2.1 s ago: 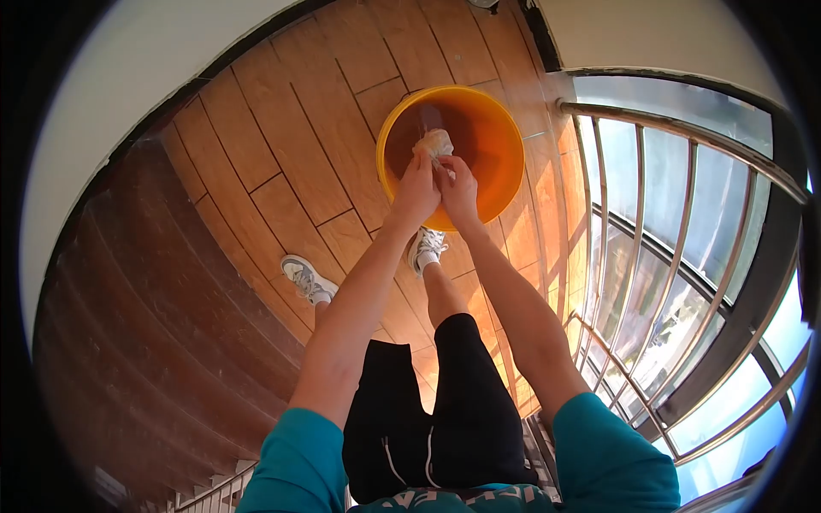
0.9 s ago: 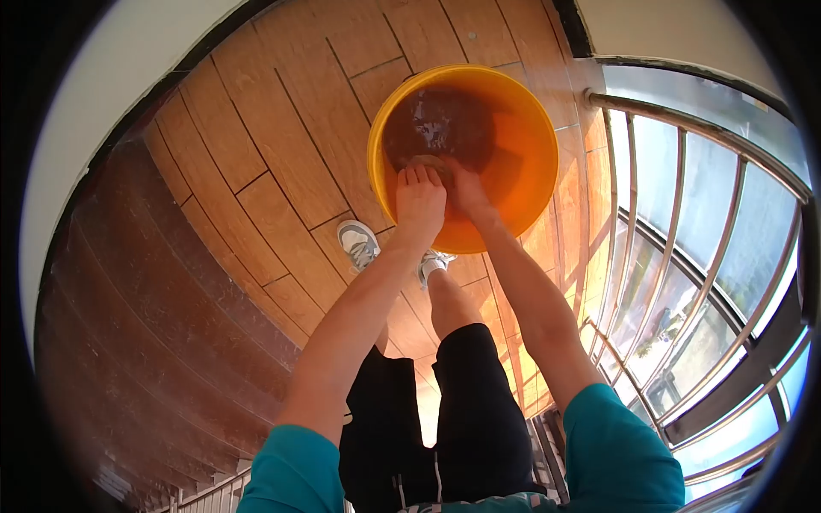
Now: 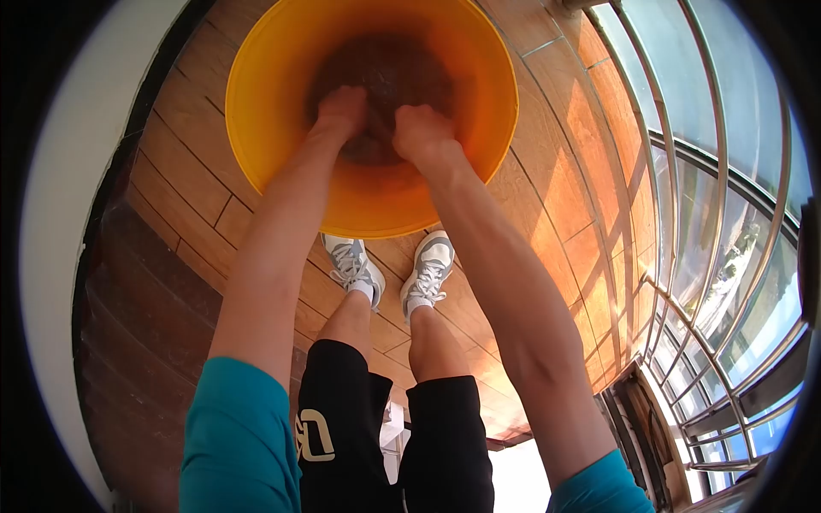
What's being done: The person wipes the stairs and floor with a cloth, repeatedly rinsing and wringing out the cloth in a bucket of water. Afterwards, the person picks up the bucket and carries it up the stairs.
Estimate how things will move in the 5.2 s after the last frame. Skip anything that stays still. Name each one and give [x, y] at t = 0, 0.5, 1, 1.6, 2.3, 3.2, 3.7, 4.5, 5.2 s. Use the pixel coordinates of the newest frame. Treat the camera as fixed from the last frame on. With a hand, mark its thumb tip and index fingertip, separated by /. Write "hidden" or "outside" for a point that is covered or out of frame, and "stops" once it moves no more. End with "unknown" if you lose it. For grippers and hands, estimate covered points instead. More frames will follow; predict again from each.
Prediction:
white cleaning cloth: [378, 126] [376, 97] [373, 101] [363, 116] hidden hidden hidden hidden hidden
left hand: [364, 111]/[357, 101] [365, 58]/[365, 47] [356, 91]/[356, 84] [352, 93]/[355, 91] unknown
right hand: [401, 127]/[402, 122] [367, 106]/[365, 75] [356, 144]/[359, 134] [362, 148]/[367, 133] unknown

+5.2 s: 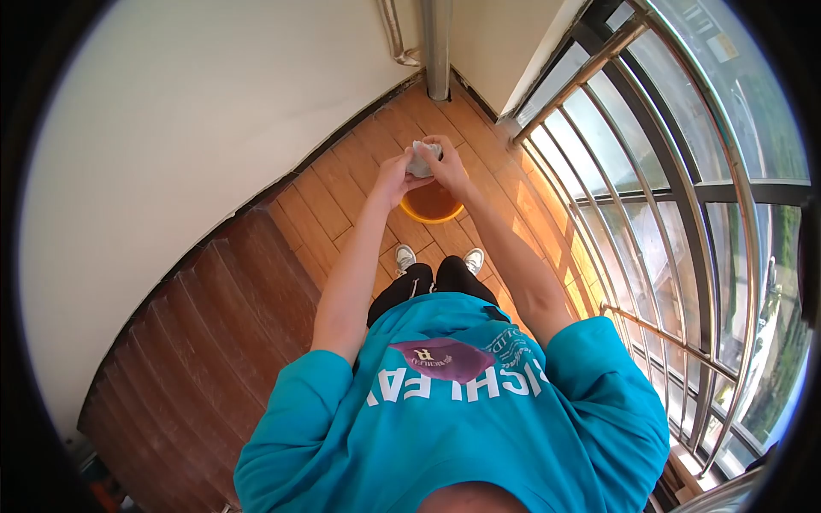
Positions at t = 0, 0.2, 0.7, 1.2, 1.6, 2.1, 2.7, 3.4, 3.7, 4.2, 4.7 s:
white cleaning cloth: [423, 159] [419, 159] [426, 154] [436, 157] [449, 152] [443, 155] [424, 171] [424, 172] [439, 166] [429, 166] [413, 186]
left hand: [408, 146]/[423, 153] [404, 145]/[413, 150] [400, 123]/[405, 133] [403, 124]/[413, 137] [402, 155]/[402, 148] [434, 165]/[433, 166] [404, 148]/[410, 158] [391, 161]/[391, 157] [422, 170]/[420, 179] [370, 176]/[382, 173] [361, 167]/[369, 167]
right hand: [420, 147]/[427, 141] [426, 160]/[432, 151] [449, 179]/[448, 169] [460, 151]/[465, 154] [474, 135]/[475, 138] [468, 125]/[467, 125] [448, 155]/[445, 159] [460, 154]/[454, 160] [452, 150]/[448, 154] [483, 145]/[474, 149] [469, 160]/[474, 160]

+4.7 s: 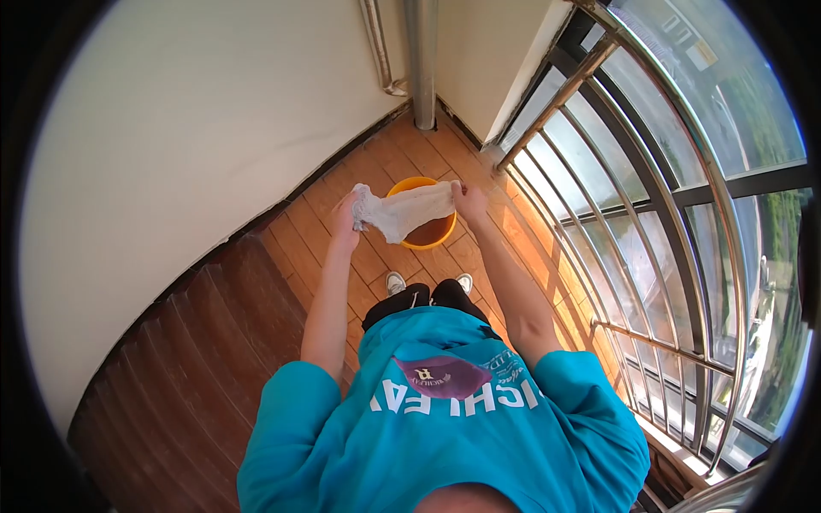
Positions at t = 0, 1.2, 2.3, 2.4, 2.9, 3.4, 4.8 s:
white cleaning cloth: [403, 210] [416, 204] [397, 230] [393, 228] [389, 231] [399, 211] [382, 224]
left hand: [353, 192]/[361, 192] [404, 189]/[402, 185] [362, 208]/[372, 208] [362, 207]/[371, 207] [369, 202]/[386, 216] [392, 236]/[398, 226] [342, 200]/[343, 202]
right hand: [454, 185]/[460, 184] [420, 193]/[421, 194] [423, 220]/[426, 223] [417, 223]/[422, 225] [397, 203]/[404, 206] [421, 179]/[423, 186] [405, 216]/[414, 207]

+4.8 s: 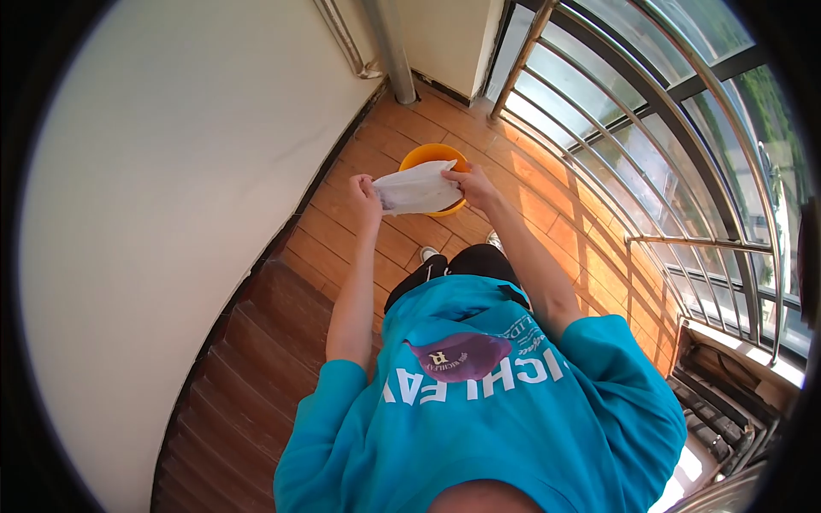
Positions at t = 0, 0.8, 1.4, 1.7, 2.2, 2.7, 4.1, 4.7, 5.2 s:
white cleaning cloth: [417, 189] [407, 194] [428, 203] [433, 179] [447, 162] [453, 161] [456, 181] [451, 186] [480, 205]
left hand: [369, 178]/[369, 180] [394, 201]/[381, 182] [396, 192]/[392, 196] [409, 181]/[406, 187] [421, 155]/[435, 154] [447, 192]/[432, 185] [440, 201]/[447, 183] [421, 189]/[435, 180] [460, 205]/[469, 199]
right hand: [438, 173]/[442, 164] [435, 188]/[435, 183] [446, 177]/[450, 172] [461, 163]/[464, 155] [463, 125]/[469, 124] [469, 125]/[469, 122] [463, 171]/[460, 170] [471, 187]/[469, 184] [498, 203]/[495, 199]

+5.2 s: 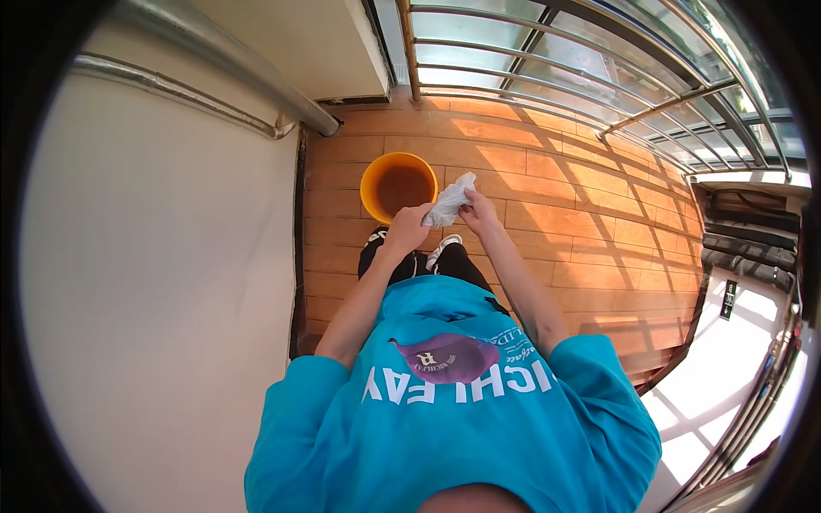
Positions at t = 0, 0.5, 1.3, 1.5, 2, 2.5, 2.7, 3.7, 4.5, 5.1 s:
white cleaning cloth: [449, 201] [453, 200] [427, 182] [422, 171] [434, 180] [465, 204] [473, 211] [475, 185] [470, 200] [464, 205]
yellow plastic bucket: [399, 189] [399, 189] [399, 189] [399, 189] [399, 189] [399, 189] [399, 189] [399, 189] [469, 172] [469, 173]
left hand: [430, 217]/[435, 205] [435, 212]/[440, 201] [407, 198]/[412, 186] [399, 185]/[406, 176] [409, 187]/[418, 180] [443, 209]/[452, 202] [452, 213]/[462, 206] [445, 164]/[450, 158] [453, 152]/[452, 143] [454, 138]/[452, 138]
right hand: [464, 187]/[460, 185] [468, 191]/[462, 188] [443, 172]/[440, 170] [440, 165]/[438, 164] [454, 179]/[453, 177] [481, 203]/[479, 199] [490, 213]/[488, 209] [497, 189]/[495, 189] [470, 200]/[481, 212] [471, 206]/[474, 212]

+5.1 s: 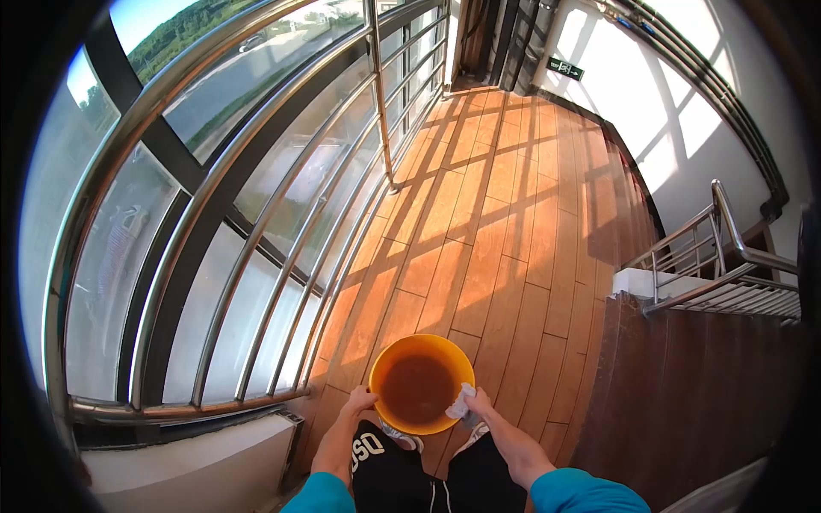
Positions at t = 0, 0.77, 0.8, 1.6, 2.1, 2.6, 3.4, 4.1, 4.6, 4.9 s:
white cleaning cloth: [460, 403] [535, 285] [538, 274] [588, 137] [586, 104] [573, 88] [563, 98] [568, 89] [581, 45] [586, 45]
yellow plastic bucket: [421, 383] [485, 253] [489, 243] [556, 103] [557, 87] [551, 73] [546, 95] [555, 77] [570, 45] [570, 45]
left hand: [378, 398]/[375, 398] [424, 255]/[416, 263] [429, 243]/[421, 252] [522, 85]/[517, 92] [527, 82]/[522, 86] [529, 66]/[522, 70] [523, 96]/[517, 98] [534, 68]/[528, 69] [579, 40]/[581, 45] [585, 43]/[586, 46]
right hand: [465, 396]/[470, 390] [541, 266]/[541, 267] [542, 258]/[542, 260] [589, 126]/[590, 134] [584, 95]/[585, 103] [571, 84]/[569, 91] [563, 96]/[562, 97] [571, 88]/[572, 91] [580, 43]/[585, 45] [583, 40]/[588, 45]

